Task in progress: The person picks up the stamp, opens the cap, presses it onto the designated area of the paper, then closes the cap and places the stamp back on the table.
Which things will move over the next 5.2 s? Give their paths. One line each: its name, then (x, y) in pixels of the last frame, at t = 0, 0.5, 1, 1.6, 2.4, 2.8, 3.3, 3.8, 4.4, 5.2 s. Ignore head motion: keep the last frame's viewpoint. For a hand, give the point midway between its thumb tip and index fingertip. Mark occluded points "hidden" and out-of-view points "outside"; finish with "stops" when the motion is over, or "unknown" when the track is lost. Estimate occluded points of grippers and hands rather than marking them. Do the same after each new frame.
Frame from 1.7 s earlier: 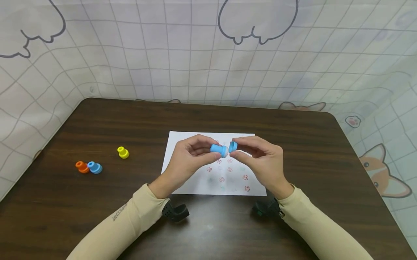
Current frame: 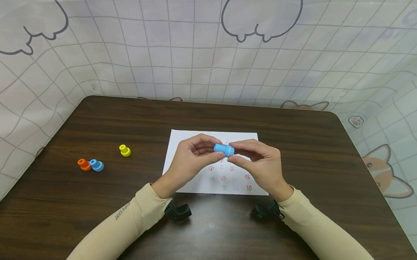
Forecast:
blue stamp body: (222, 149) (223, 148) (223, 148) (219, 148) (186, 152) (162, 160) (142, 165) (130, 168) (123, 167) (118, 166)
blue stamp cap: (232, 151) (232, 150) (232, 150) (228, 150) (194, 153) (169, 162) (148, 167) (136, 171) (128, 172) (122, 170)
left hand: (221, 150) (222, 150) (222, 149) (218, 149) (186, 152) (164, 159) (145, 164) (134, 167) (129, 166) (123, 165)
right hand: (230, 152) (230, 151) (230, 151) (231, 151) (239, 141) (240, 142) (244, 156) (247, 166) (251, 168) (252, 172)

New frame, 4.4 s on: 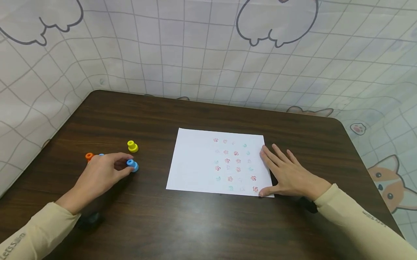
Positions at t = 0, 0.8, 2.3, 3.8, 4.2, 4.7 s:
blue stamp body: (132, 164) (126, 162) (117, 160) stops
blue stamp cap: (136, 168) (131, 166) (122, 164) stops
left hand: (137, 162) (131, 162) (122, 158) (135, 141) (139, 143) (142, 147)

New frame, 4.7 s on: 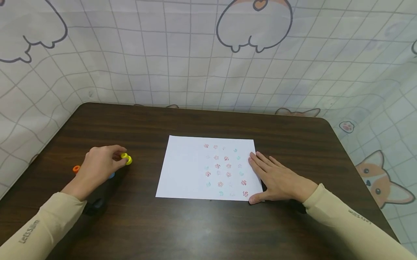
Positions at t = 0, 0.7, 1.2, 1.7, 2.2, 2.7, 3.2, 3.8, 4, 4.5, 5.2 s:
yellow stamp body: (125, 157) (126, 157) (132, 155) (141, 153) (152, 152) (161, 149) (169, 147) (177, 147) (181, 148) (188, 156) (198, 167)
yellow stamp cap: (129, 161) (130, 160) (136, 158) (146, 155) (158, 154) (167, 151) (176, 149) (184, 149) (188, 150) (195, 157) (206, 169)
left hand: (130, 155) (131, 156) (135, 154) (143, 152) (153, 150) (161, 148) (169, 147) (177, 147) (180, 148) (187, 155) (197, 166)

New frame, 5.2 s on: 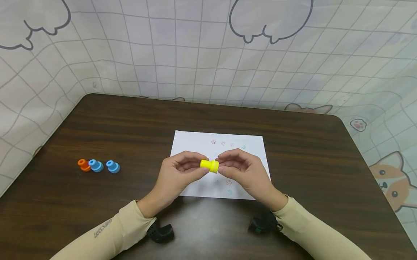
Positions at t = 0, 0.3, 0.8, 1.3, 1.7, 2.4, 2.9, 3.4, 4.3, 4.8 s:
yellow stamp body: (208, 165) (209, 166) (209, 167) (209, 167) (208, 167) (208, 166) (208, 165) (207, 164) (211, 171) (215, 179)
yellow stamp cap: (216, 167) (217, 168) (218, 168) (217, 168) (217, 168) (219, 166) (223, 161) (232, 153) (247, 143) (251, 141)
left hand: (206, 163) (208, 165) (208, 166) (208, 166) (208, 166) (207, 164) (207, 164) (207, 163) (212, 171) (215, 178)
right hand: (218, 163) (216, 166) (216, 167) (216, 167) (215, 168) (217, 167) (222, 162) (231, 154) (246, 145) (249, 143)

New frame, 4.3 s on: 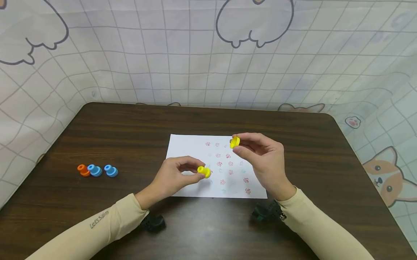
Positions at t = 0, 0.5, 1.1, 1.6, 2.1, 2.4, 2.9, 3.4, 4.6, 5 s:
yellow stamp body: (204, 171) (207, 178) (211, 184) (210, 187) (210, 188) (210, 188) (210, 188) (210, 187) (211, 185) (209, 172)
yellow stamp cap: (235, 142) (238, 140) (241, 139) (241, 139) (240, 139) (240, 138) (240, 138) (241, 137) stops
left hand: (204, 170) (207, 177) (210, 183) (210, 186) (210, 187) (210, 187) (210, 187) (211, 187) (212, 184) (210, 171)
right hand: (234, 144) (236, 142) (239, 140) (239, 140) (238, 141) (238, 141) (239, 140) (239, 139) stops

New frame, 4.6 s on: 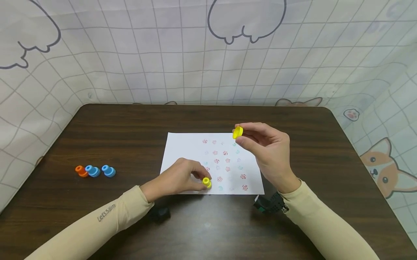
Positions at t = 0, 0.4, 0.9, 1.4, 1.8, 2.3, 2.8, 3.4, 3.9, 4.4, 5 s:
yellow stamp body: (207, 183) (205, 169) (201, 158) (197, 152) (199, 153) (201, 155) (201, 156) (202, 156) (203, 158) (203, 158) (200, 156)
yellow stamp cap: (238, 132) (237, 133) (234, 135) (229, 139) (221, 145) (214, 153) (213, 157) (212, 158) (211, 159) (211, 159) (208, 157)
left hand: (208, 182) (205, 169) (202, 158) (199, 153) (200, 153) (201, 154) (202, 156) (203, 157) (204, 158) (204, 158) (202, 156)
right hand: (235, 134) (234, 135) (232, 137) (227, 141) (220, 147) (214, 155) (211, 158) stops

